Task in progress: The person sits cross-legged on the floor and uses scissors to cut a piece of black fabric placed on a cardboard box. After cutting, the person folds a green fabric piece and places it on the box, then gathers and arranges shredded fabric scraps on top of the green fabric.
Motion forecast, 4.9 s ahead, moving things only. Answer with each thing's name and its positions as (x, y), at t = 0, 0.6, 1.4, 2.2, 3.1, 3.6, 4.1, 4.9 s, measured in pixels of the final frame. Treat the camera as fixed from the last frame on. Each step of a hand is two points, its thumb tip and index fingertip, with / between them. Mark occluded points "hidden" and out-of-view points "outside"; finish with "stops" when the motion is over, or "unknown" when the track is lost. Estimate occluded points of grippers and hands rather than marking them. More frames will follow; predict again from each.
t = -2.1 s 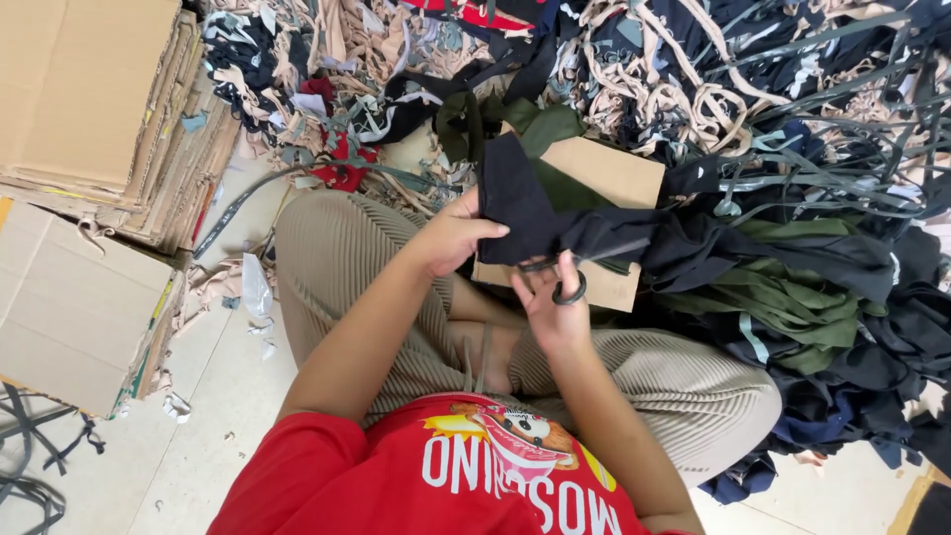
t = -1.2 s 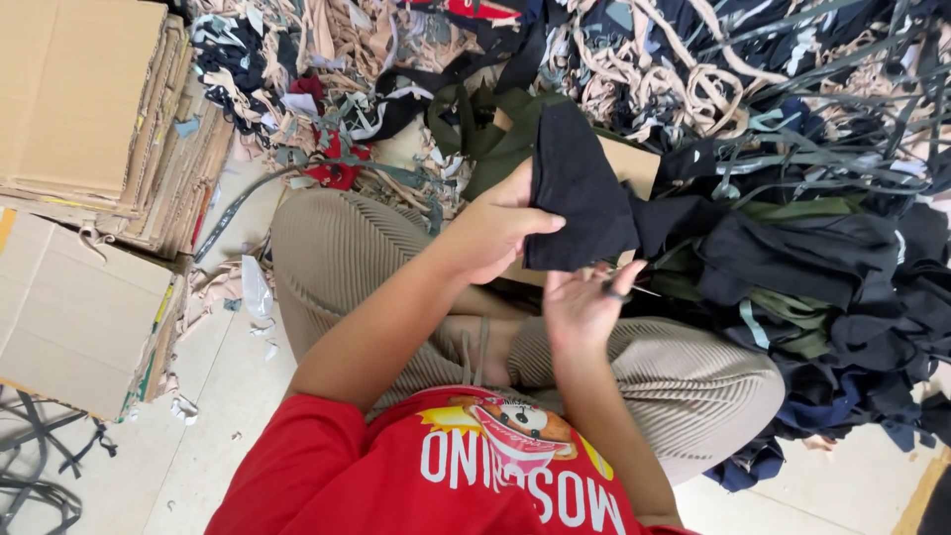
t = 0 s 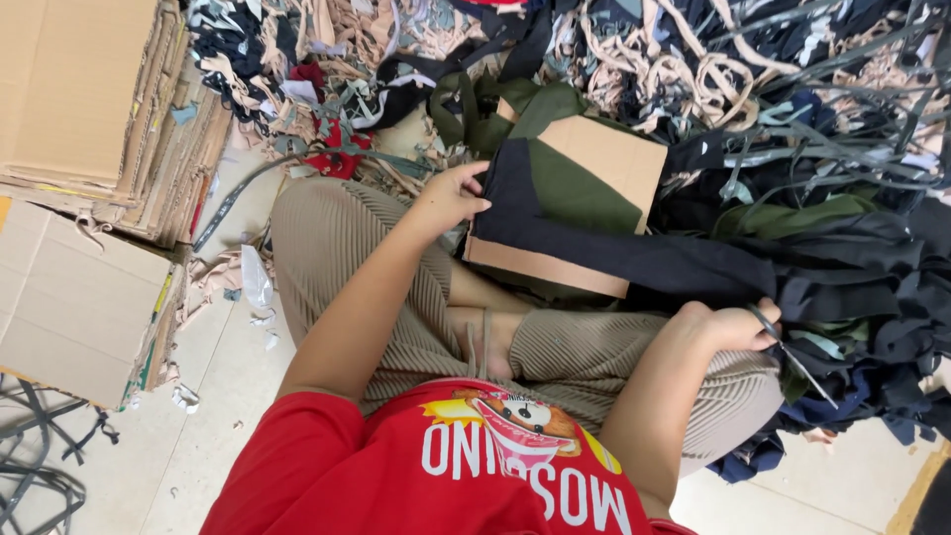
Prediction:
black-handled scissors: (785, 349) (786, 334) (756, 415) (634, 303) (640, 301) (643, 300) (633, 296) (631, 303)
left hand: (488, 204)/(487, 166) (644, 327)/(642, 330) (630, 266)/(602, 280) (644, 283)/(628, 284) (636, 283)/(622, 283) (628, 292)/(621, 285) (618, 300)/(605, 298) (632, 276)/(617, 289)
right hand: (775, 292)/(782, 317) (763, 286)/(773, 310) (767, 406)/(728, 389) (633, 318)/(611, 310) (636, 322)/(618, 315) (655, 319)/(619, 304) (636, 318)/(621, 311) (634, 329)/(628, 318)

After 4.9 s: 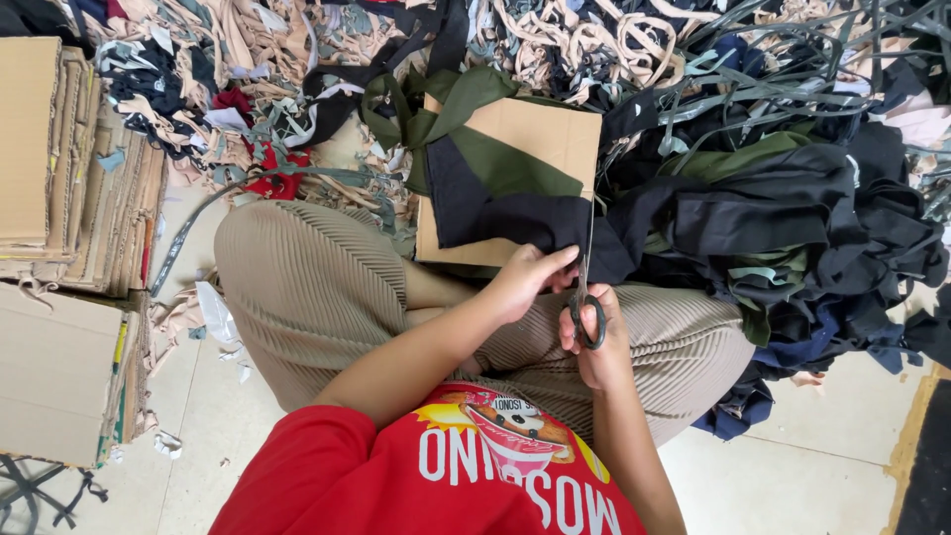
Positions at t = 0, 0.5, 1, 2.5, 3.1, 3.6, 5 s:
black-handled scissors: (584, 279) (584, 283) (589, 293) (687, 189) (649, 184) (683, 191) (655, 193)
L-shaped black fabric piece: (498, 217) (502, 235) (510, 225) (510, 227) (477, 242) stops
black fabric strip: hidden hidden hidden (608, 190) (541, 167) (513, 152) (527, 169)
left hand: (580, 253)/(569, 269) (569, 272)/(558, 319) (590, 264)/(585, 248) (558, 210)/(557, 184) (483, 151)/(462, 131) (421, 137)/(412, 107) (596, 189)/(604, 148)
right hand: (589, 305)/(585, 295) (581, 312)/(596, 320) (587, 330)/(603, 326) (664, 227)/(661, 185) (615, 191)/(628, 189) (655, 154)/(675, 178) (611, 175)/(641, 188)

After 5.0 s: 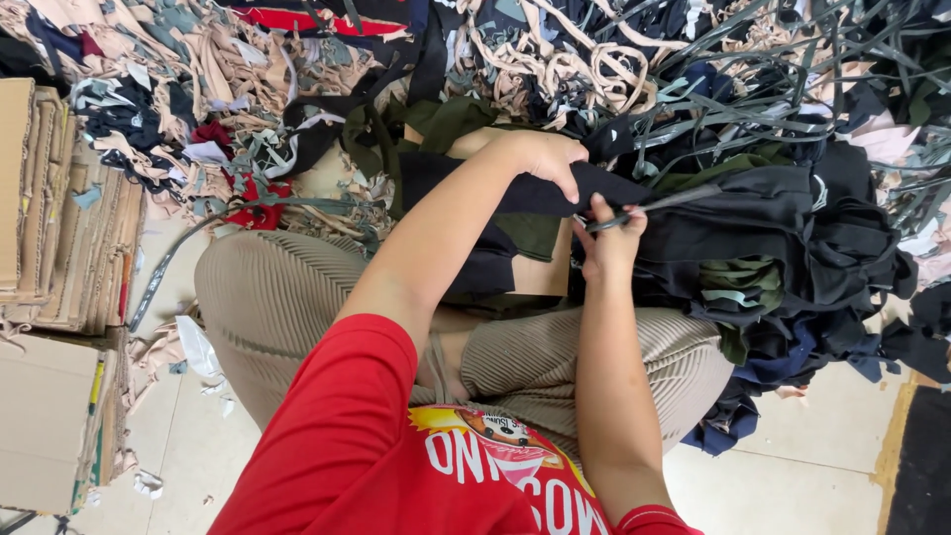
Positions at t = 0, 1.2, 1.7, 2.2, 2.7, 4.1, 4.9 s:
black-handled scissors: (639, 211) (582, 212) (589, 217) (586, 217) (582, 216) stops
black fabric strip: (513, 190) (513, 178) (502, 176) (502, 182) (500, 184) (489, 191) (475, 188)
left hand: (581, 209)/(588, 168) (576, 181)/(568, 141) (593, 186)/(584, 213) (579, 203)/(573, 220) (574, 208)/(571, 225) (565, 237)/(551, 240) (577, 206)/(577, 196)
right hand: (595, 194)/(625, 206) (575, 224)/(568, 226) (577, 224)/(574, 230) (574, 220)/(565, 233) (573, 221)/(562, 232) (564, 227)/(562, 232) (569, 235)/(569, 219)

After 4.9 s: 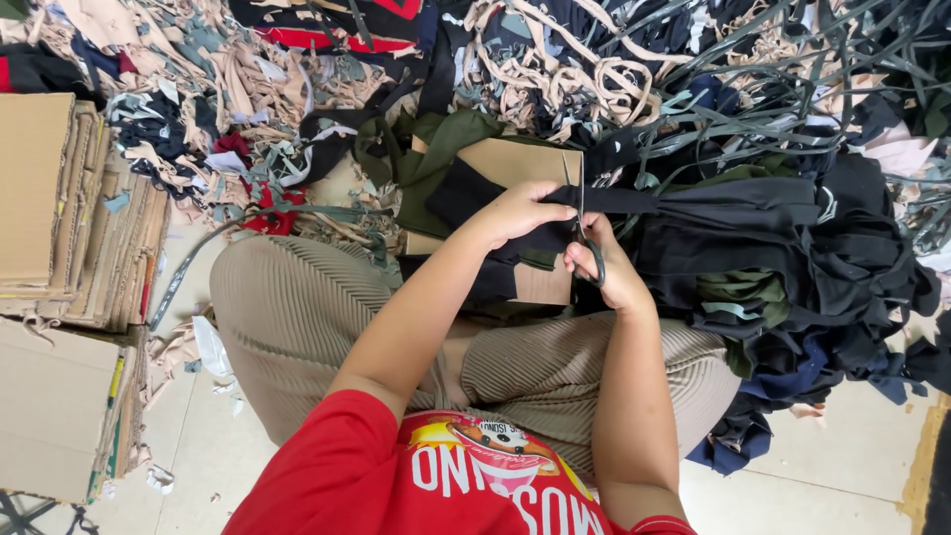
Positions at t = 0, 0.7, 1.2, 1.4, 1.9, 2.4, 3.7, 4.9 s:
black-handled scissors: (580, 220) (571, 221) (559, 225) (595, 208) (718, 220) (785, 224) (901, 136) (624, 185)
black fabric strip: (478, 198) (469, 196) (457, 201) (458, 202) (416, 203) stops
long black fabric strip: hidden hidden hidden hidden (682, 204) (699, 223) (707, 181) (613, 150)
left hand: (578, 215)/(578, 206) (568, 231)/(564, 225) (532, 216)/(518, 195) (463, 146)/(448, 133) (664, 283)/(672, 228) (652, 231)/(631, 243) (615, 241)/(587, 216) (609, 176)/(576, 145)
right hand: (569, 243)/(572, 228) (561, 243)/(556, 243) (549, 250)/(547, 246) (578, 235)/(575, 230) (710, 227)/(691, 219) (728, 228)/(755, 224) (871, 111)/(912, 113) (604, 204)/(601, 195)

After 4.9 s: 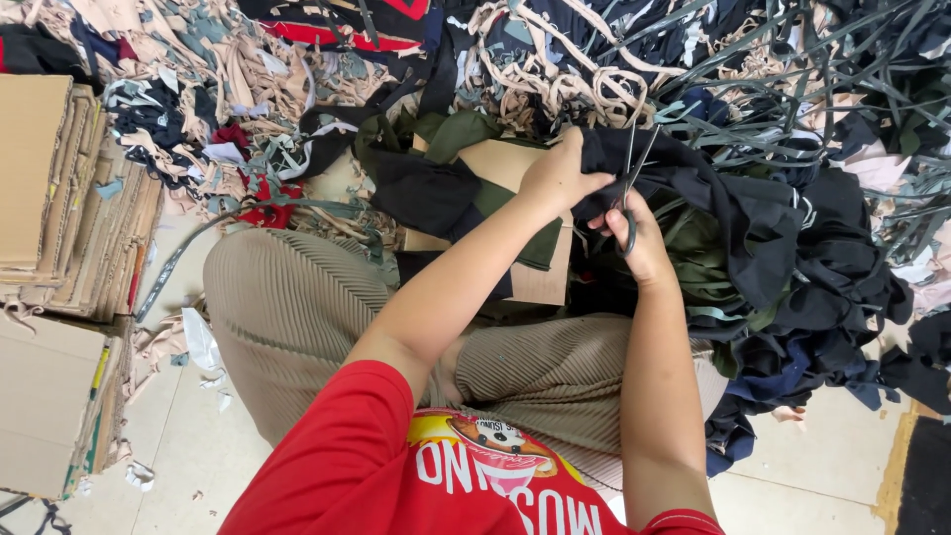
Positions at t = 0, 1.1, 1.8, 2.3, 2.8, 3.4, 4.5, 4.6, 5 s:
black-handled scissors: (626, 190) (599, 178) (608, 159) (601, 269) (605, 252) (600, 225) stops
long black fabric strip: (617, 156) (540, 205) (488, 198) (474, 192) (452, 189) stops
left hand: (613, 180)/(581, 149) (523, 218)/(528, 204) (413, 173)/(410, 164) (589, 213)/(583, 183) (598, 216)/(592, 195) (598, 219)/(598, 201) (601, 208)/(599, 194) (601, 214)/(599, 198) (597, 222)/(595, 201)
right hand: (607, 208)/(602, 200) (577, 223)/(578, 181) (584, 188)/(608, 161) (584, 275)/(598, 294) (596, 264)/(592, 262) (589, 235)/(574, 234) stops

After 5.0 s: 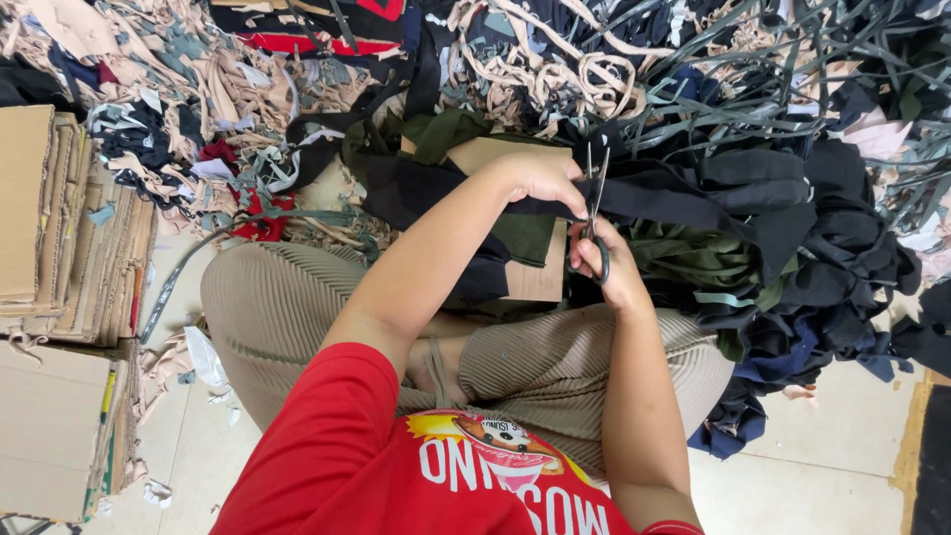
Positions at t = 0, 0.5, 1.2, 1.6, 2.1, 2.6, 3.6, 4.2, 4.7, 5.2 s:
black-handled scissors: (593, 214) (606, 217) (605, 219) (626, 215) (657, 203) (630, 200) (757, 167) stops
L-shaped black fabric piece: (487, 273) (487, 273) (487, 273) (487, 273) (487, 273) (487, 273) (487, 273) (426, 268) (312, 154) (297, 142)
black fabric strip: hidden hidden hidden hidden hidden hidden hidden (423, 191) (298, 124) (293, 133)
long black fabric strip: (438, 189) (448, 191) (446, 191) (465, 201) (468, 197) (472, 203) (474, 197) (453, 179) (297, 93) (311, 133)
olive green fabric piece: (525, 236) (525, 236) (525, 236) (525, 236) (525, 236) (525, 236) (525, 236) (467, 211) (297, 116) (345, 165)
left hand: (589, 218)/(587, 196) (598, 214)/(632, 136) (601, 225)/(593, 212) (594, 213)/(608, 208) (594, 213)/(605, 195) (443, 170)/(450, 172) (471, 242)/(463, 173) (439, 222)/(438, 154) (265, 130)/(268, 78) (337, 178)/(323, 120)
right hand: (578, 236)/(568, 234) (609, 240)/(578, 238) (612, 236)/(576, 235) (649, 235)/(597, 228) (609, 225)/(638, 201) (599, 221)/(622, 206) (792, 203)/(805, 187) (489, 221)/(498, 210) (512, 165)/(510, 149) (453, 98)/(475, 88)

